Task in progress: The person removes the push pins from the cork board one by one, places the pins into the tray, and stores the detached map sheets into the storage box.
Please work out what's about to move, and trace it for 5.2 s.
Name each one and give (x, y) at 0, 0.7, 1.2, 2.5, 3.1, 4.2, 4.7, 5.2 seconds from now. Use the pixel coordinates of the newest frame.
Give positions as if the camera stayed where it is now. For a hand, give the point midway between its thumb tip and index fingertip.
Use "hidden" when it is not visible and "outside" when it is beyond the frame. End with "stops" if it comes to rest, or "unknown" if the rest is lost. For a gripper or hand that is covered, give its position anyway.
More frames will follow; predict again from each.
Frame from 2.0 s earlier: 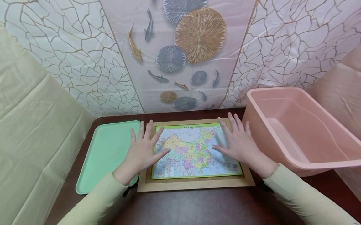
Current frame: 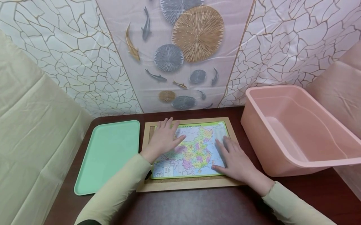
left hand: (186, 128) (188, 126) (191, 125) (192, 125) (192, 126) (195, 128) stops

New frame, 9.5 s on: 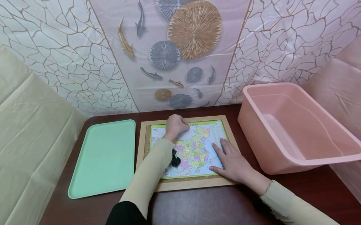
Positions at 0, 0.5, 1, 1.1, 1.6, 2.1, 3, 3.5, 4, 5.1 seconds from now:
small push pin: hidden hidden hidden hidden (187, 125) (187, 125) (184, 124) (179, 124) (171, 124) (152, 127)
left hand: (192, 127) (192, 127) (191, 125) (191, 124) (191, 123) (191, 124) (188, 124) (183, 123) (175, 123) (156, 125)

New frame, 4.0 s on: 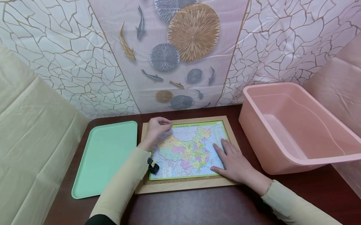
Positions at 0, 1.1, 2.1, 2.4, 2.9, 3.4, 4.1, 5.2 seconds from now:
small push pin: (172, 124) (154, 128) (137, 133) hidden hidden hidden hidden hidden
left hand: (176, 124) (157, 126) (140, 131) (136, 133) (131, 136) (129, 138) (130, 138) (130, 133)

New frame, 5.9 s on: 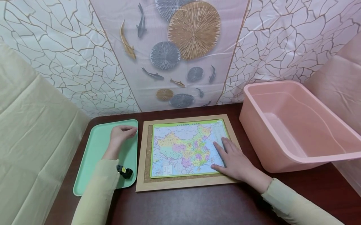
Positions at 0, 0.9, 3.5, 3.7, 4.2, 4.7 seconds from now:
left hand: (140, 128) (149, 128) (157, 130) stops

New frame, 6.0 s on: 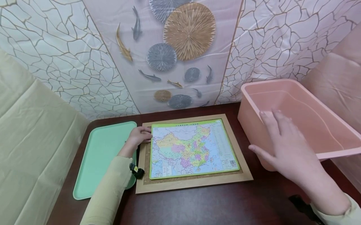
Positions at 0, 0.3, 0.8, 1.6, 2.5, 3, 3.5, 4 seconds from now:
right hand: (257, 129) (274, 126) (299, 129) (317, 140) (314, 146) stops

